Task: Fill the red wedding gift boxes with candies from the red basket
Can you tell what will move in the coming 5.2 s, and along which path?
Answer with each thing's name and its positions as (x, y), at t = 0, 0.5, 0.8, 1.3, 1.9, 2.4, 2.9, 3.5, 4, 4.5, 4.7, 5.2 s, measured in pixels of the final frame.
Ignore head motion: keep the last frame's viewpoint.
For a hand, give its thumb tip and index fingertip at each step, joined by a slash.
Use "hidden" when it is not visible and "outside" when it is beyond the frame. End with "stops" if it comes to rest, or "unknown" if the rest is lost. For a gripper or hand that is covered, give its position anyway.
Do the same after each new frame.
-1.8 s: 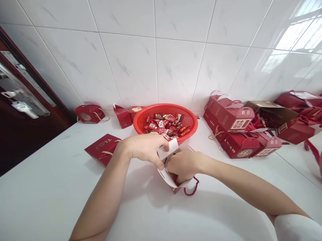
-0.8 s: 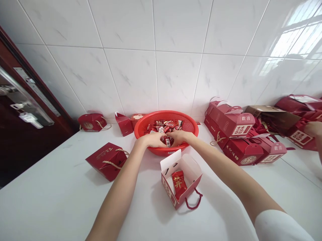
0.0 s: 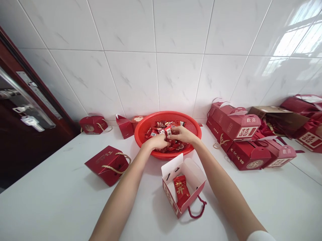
red candy with white label: (168, 133) (174, 121) (174, 121) (174, 122) (180, 116) (183, 113) (188, 107) (187, 113) (187, 140) (173, 188) (173, 188) hidden
red candy with round white emblem: hidden (168, 126) (169, 124) (168, 124) (173, 117) (176, 114) (179, 109) (182, 112) (184, 142) hidden hidden hidden
dark red candy packet: hidden hidden hidden hidden hidden (161, 126) (165, 127) (170, 137) (181, 181) (181, 181) (181, 181) hidden
left hand: (170, 148)/(168, 148) (174, 129)/(169, 134) (171, 123)/(167, 128) (165, 121)/(165, 126) (162, 133)/(165, 120) (168, 130)/(168, 124) (174, 132)/(175, 122) (179, 143)/(184, 130) (172, 163)/(178, 161) (172, 172)/(180, 165) (171, 179)/(179, 171) (177, 191)/(176, 179)
right hand: (168, 140)/(170, 139) (172, 124)/(172, 126) (171, 124)/(171, 125) (172, 124)/(172, 125) (179, 118)/(177, 117) (181, 115)/(181, 119) (186, 110)/(185, 113) (184, 116)/(181, 119) (189, 141)/(182, 138) (198, 175)/(189, 165) (198, 183)/(196, 164) (190, 184)/(190, 174)

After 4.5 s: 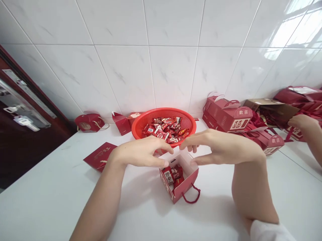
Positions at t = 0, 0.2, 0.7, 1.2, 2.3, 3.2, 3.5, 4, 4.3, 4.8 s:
red gift box with red cord handles: (179, 177) (179, 178) (176, 181) (176, 182) (176, 179) (242, 136) (261, 123) (255, 130) (254, 135) (254, 135)
red gift box with gold rope handles: (100, 157) (100, 157) (100, 157) (100, 157) (100, 157) (100, 157) (100, 157) (100, 157) (100, 157) (102, 167)
left hand: (166, 163)/(175, 157) (166, 169)/(174, 162) (173, 180)/(171, 170) (179, 183)/(174, 171) (179, 161)/(176, 153) (170, 138)/(169, 131) (167, 139)/(166, 137) (166, 140)/(167, 140) (167, 140)/(167, 139) (125, 149)/(123, 131)
right hand: (191, 164)/(183, 156) (192, 172)/(190, 156) (184, 173)/(185, 164) (196, 173)/(195, 172) (188, 153)/(183, 145) (257, 104)/(257, 109) (283, 90)/(283, 94) (261, 106)/(260, 109) (251, 111)/(255, 113) (210, 126)/(210, 113)

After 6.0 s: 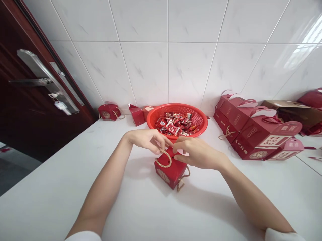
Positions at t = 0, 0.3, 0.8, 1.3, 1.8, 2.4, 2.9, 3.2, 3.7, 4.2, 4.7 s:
red gift box with gold rope handles: (171, 169) (170, 171) (180, 182) (172, 173) (166, 168) (178, 172) (180, 163) (177, 159) stops
left hand: (162, 156)/(162, 155) (166, 154)/(162, 157) (169, 180)/(174, 170) (170, 176)/(164, 178) (154, 156)/(158, 158) (159, 172)/(165, 156) (163, 161)/(164, 150) (168, 151)/(169, 145) (181, 133)/(184, 129) (175, 120)/(180, 110) (180, 110)/(184, 108)
right hand: (176, 156)/(176, 158) (173, 164)/(178, 165) (192, 173)/(188, 172) (196, 160)/(194, 165) (183, 171)/(174, 163) (191, 179)/(188, 155) (194, 166)/(191, 148) (198, 149)/(195, 134) (187, 111)/(187, 109) (188, 112)/(189, 110) (189, 110)/(190, 108)

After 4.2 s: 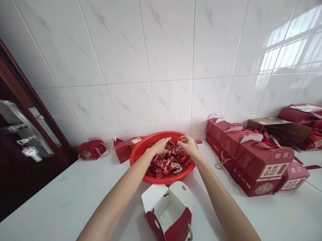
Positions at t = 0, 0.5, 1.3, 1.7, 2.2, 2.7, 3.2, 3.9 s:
red candy packet with black and white print: hidden (174, 136) (180, 138) stops
left hand: (167, 151)/(171, 138) (169, 140)/(174, 136) (169, 160)/(170, 150) (160, 158)/(162, 153) (168, 153)/(169, 153) (167, 159)/(167, 157) (171, 150)/(170, 147) (178, 142)/(173, 144)

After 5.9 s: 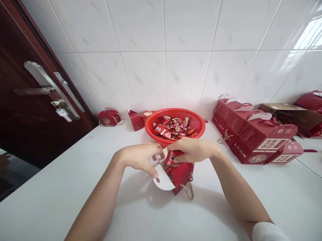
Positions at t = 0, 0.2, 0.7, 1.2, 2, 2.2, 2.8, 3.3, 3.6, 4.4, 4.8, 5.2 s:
red gift box with gold rope handles: (176, 173) (177, 173) (177, 171) (181, 177) (180, 176) (178, 177) (183, 172) (195, 168) (199, 175) (287, 175) (280, 172) (279, 173)
red candy packet with black and white print: (174, 158) (173, 171) (173, 171) (173, 171) hidden hidden hidden hidden hidden hidden hidden hidden
left hand: (159, 176)/(162, 163) (159, 177)/(164, 162) (161, 176)/(165, 156) (167, 184)/(171, 171) (181, 178)/(183, 167) (180, 179)/(178, 165) (189, 169)/(182, 160) (193, 153)/(197, 132) (204, 170)/(203, 138) (202, 163)/(200, 157) (201, 165)/(201, 161) (193, 156)/(195, 150)
right hand: (175, 161)/(170, 163) (184, 160)/(176, 158) (189, 170)/(178, 152) (193, 168)/(192, 161) (193, 175)/(195, 172) (192, 179)/(195, 176) (212, 160)/(214, 164) (197, 159)/(197, 141) (199, 156)/(198, 148) (280, 149)/(282, 150) (262, 158)/(285, 151) (262, 158)/(280, 151)

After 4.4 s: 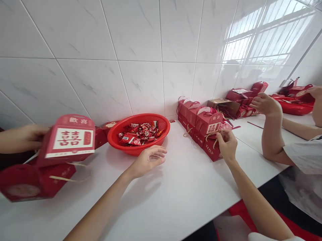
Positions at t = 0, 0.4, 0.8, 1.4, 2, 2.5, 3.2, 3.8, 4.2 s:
red gift box with gold rope handles: (34, 181) (34, 181) (34, 181) (99, 166) (134, 183) (149, 175) (149, 176) (150, 175) (151, 172)
left hand: (167, 159)/(166, 154) (166, 161)/(167, 157) (156, 155)/(159, 149) (104, 147)/(97, 140) (131, 163)/(122, 170) (142, 158)/(134, 162) (150, 167)/(141, 167) (140, 192)/(145, 164) (144, 187)/(149, 162)
right hand: (217, 131)/(219, 132) (210, 141)/(222, 132) (209, 141)/(219, 133) (192, 140)/(195, 133) (140, 168)/(137, 173) (157, 172)/(162, 162) (166, 169)/(167, 159) (150, 161)/(165, 159) (164, 178)/(160, 156)

